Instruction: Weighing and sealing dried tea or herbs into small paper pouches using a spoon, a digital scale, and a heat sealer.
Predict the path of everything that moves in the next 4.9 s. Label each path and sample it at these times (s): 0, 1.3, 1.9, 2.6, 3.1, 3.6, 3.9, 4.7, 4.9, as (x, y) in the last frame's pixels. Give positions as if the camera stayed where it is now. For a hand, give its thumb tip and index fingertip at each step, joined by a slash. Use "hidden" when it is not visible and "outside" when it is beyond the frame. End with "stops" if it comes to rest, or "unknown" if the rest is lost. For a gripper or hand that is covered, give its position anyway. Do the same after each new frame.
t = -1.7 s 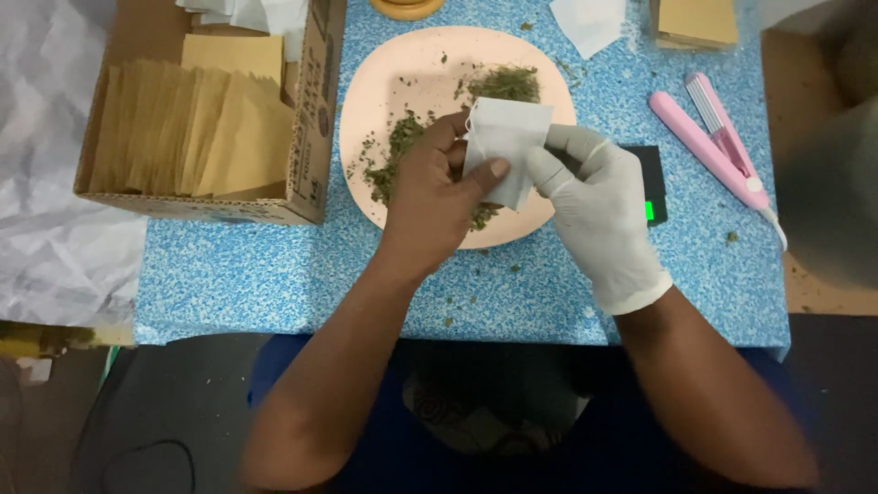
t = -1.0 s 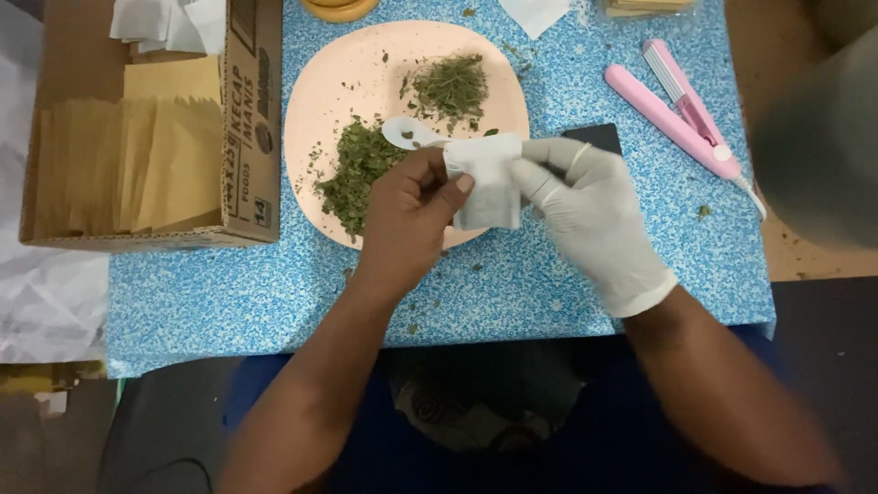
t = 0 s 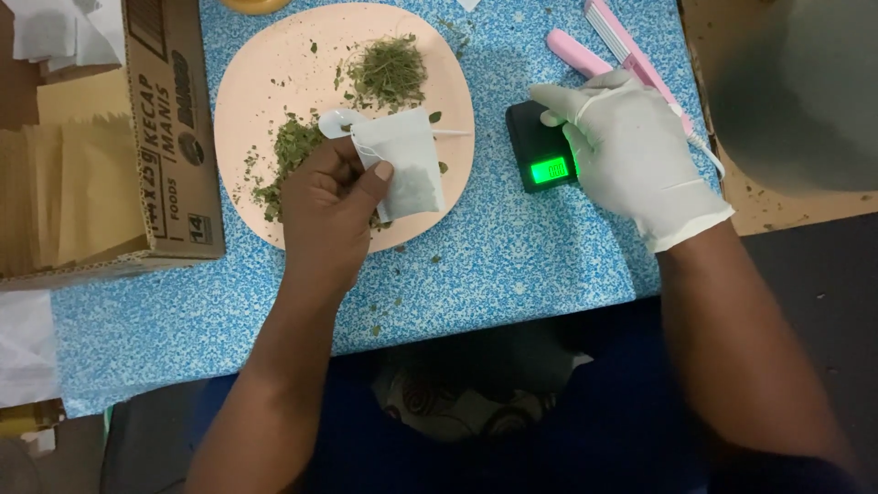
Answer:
white filter tea pouch: (399, 163) (397, 164) (400, 163) (438, 171) (533, 101) (556, 99) (552, 107) stops
left hand: (385, 168)/(384, 140) (382, 166)/(381, 136) (383, 167)/(380, 139) (423, 178)/(411, 144) (403, 172)/(387, 133) (388, 168)/(378, 132) stops
right hand: (587, 141)/(535, 93) (595, 148)/(567, 115) (597, 157)/(562, 125) (471, 184)/(464, 125) (559, 119)/(566, 42) (580, 105)/(572, 55) (580, 111)/(559, 70) (626, 74)/(626, 40) (633, 73)/(629, 40)

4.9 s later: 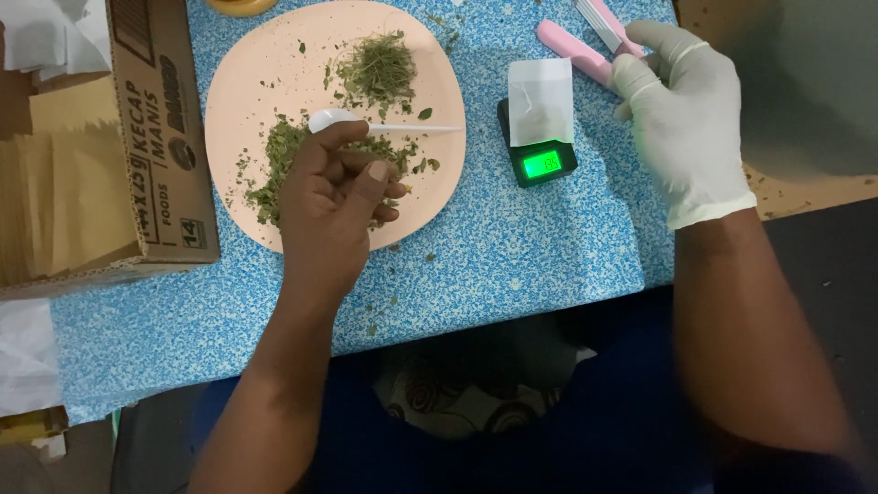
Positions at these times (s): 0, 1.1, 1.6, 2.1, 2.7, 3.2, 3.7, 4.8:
white filter tea pouch: (540, 102) (540, 102) (540, 102) (540, 101) (540, 100) (520, 111) (446, 167) (409, 147)
left hand: (378, 166)/(366, 131) (382, 166)/(369, 131) (378, 165)/(367, 131) (377, 165)/(367, 132) (377, 166)/(367, 132) (398, 176)/(384, 133) (445, 205)/(431, 154) (411, 188)/(399, 149)
right hand: (623, 61)/(619, 27) (619, 64)/(616, 29) (592, 72)/(598, 35) (569, 69)/(573, 40) (564, 73)/(570, 36) (559, 93)/(559, 14) (489, 147)/(488, 75) (594, 145)/(526, 84)

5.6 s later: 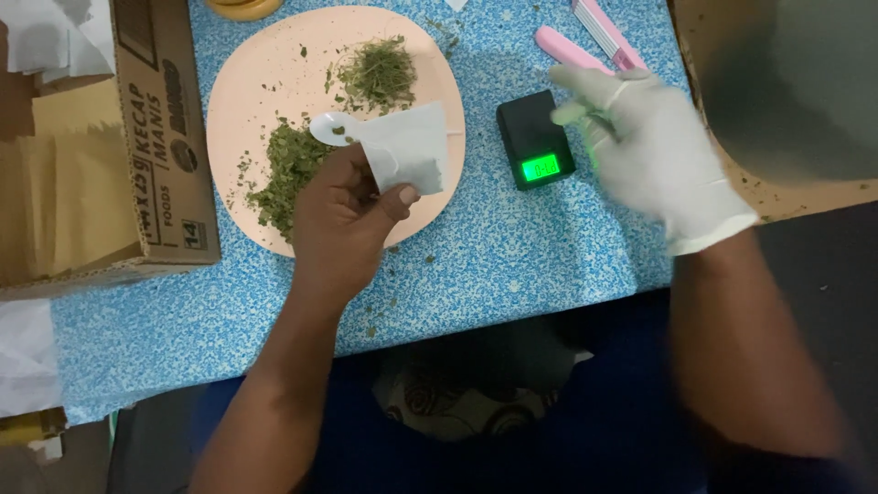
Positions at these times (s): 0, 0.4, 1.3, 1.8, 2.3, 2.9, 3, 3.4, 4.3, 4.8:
white filter tea pouch: (406, 150) (407, 151) (411, 154) (436, 164) (422, 153) (422, 155) (422, 154) (440, 162) (532, 98) (531, 106)
left hand: (410, 190)/(395, 148) (412, 190)/(398, 148) (415, 193)/(404, 151) (436, 206)/(421, 159) (425, 198)/(410, 155) (425, 199)/(411, 157) (425, 198)/(412, 157) (441, 206)/(427, 164) (422, 194)/(414, 155) (418, 193)/(410, 153)
right hand: (586, 114)/(545, 66) (602, 134)/(560, 95) (580, 137)/(550, 103) (485, 160)/(467, 105) (595, 119)/(571, 90) (583, 128)/(561, 97) (583, 130)/(560, 100) (513, 153)/(493, 102) (554, 86)/(537, 31) (562, 96)/(542, 32)

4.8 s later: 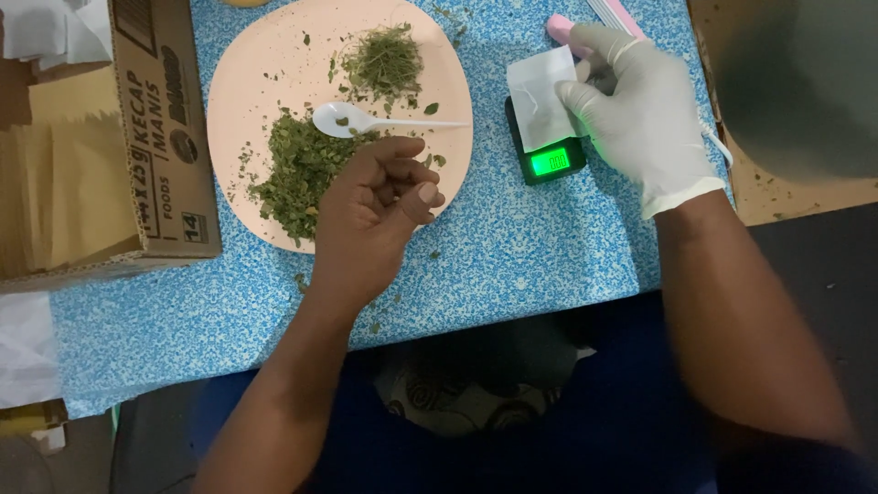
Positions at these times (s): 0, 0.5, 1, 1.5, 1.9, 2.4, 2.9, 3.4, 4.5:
left hand: (427, 188)/(420, 146) (425, 187)/(417, 145) (427, 188)/(419, 146) (425, 189)/(417, 146) (426, 188)/(419, 148) (428, 188)/(422, 150) (429, 189)/(422, 149) (428, 188)/(421, 148) (362, 166)/(350, 119)
right hand: (576, 89)/(557, 22) (604, 51)/(618, 9) (597, 47)/(618, 14) (597, 47)/(621, 10) (599, 46)/(620, 8) (599, 46)/(618, 9) (598, 45)/(617, 9) (601, 43)/(614, 8) (548, 45)/(512, 1)

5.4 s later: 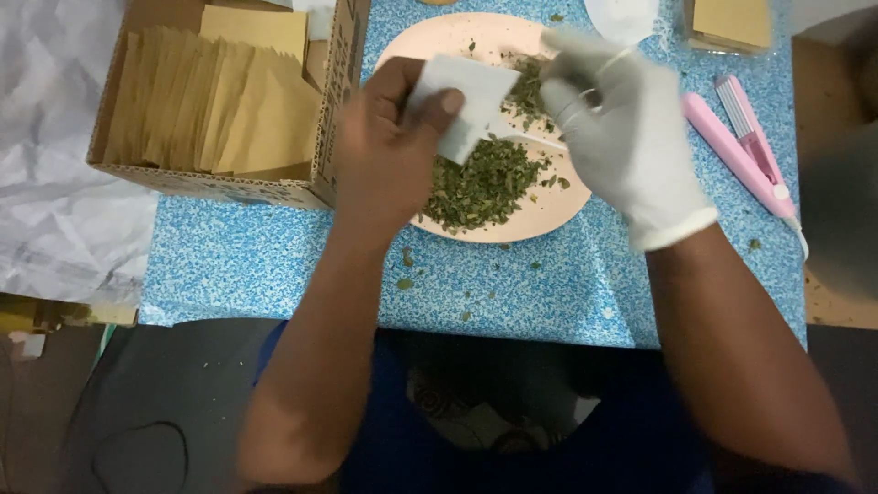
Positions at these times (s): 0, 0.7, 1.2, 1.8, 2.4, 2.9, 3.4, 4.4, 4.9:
white filter tea pouch: (464, 104) (439, 101) (451, 113) (472, 125) (475, 110) (493, 115) (501, 120) stops
white plastic spoon: (532, 140) (527, 115) (576, 45) (543, 92) (561, 91) (562, 103) (568, 114) (569, 117) (572, 122)
left hand: (456, 96)/(451, 83) (419, 89)/(424, 89) (428, 101)/(403, 132) (455, 114)/(430, 144) (456, 143)/(449, 75) (469, 144)/(464, 79) (478, 153)/(480, 96) stops
right hand: (546, 94)/(536, 43) (548, 119)/(547, 125) (604, 65)/(607, 45) (595, 86)/(567, 75) (606, 94)/(588, 68) (592, 106)/(575, 81) (593, 115)/(576, 100) (602, 118)/(585, 105) (600, 122)/(580, 114)

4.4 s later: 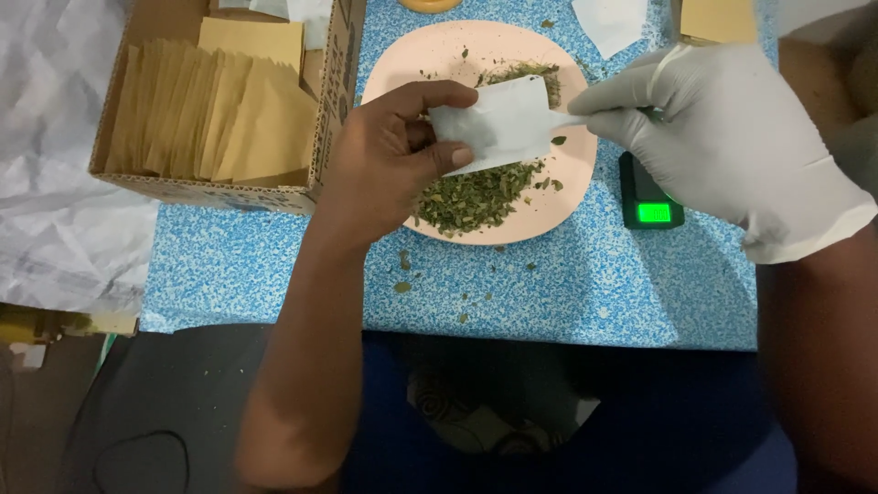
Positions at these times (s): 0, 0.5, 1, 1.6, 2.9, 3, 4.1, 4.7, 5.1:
white filter tea pouch: (491, 123) (493, 127) (492, 128) (489, 125) (464, 92) (462, 91) (460, 94) (450, 86) (457, 76)
white plastic spoon: (560, 119) (563, 124) (567, 124) (577, 120) (609, 92) (610, 89) (604, 87) (593, 94) (529, 142)
left hand: (471, 150)/(474, 101) (471, 150)/(474, 103) (471, 149)/(474, 102) (468, 149)/(469, 100) (443, 124)/(425, 58) (441, 126)/(427, 63) (437, 128)/(431, 69) (427, 114)/(421, 61) (439, 115)/(415, 65)
right hand: (591, 120)/(575, 108) (590, 124)/(570, 117) (597, 125)/(577, 119) (607, 122)/(590, 114) (652, 102)/(634, 94) (654, 95)/(638, 83) (654, 84)/(632, 87) (624, 104)/(615, 89) (545, 143)/(535, 138)

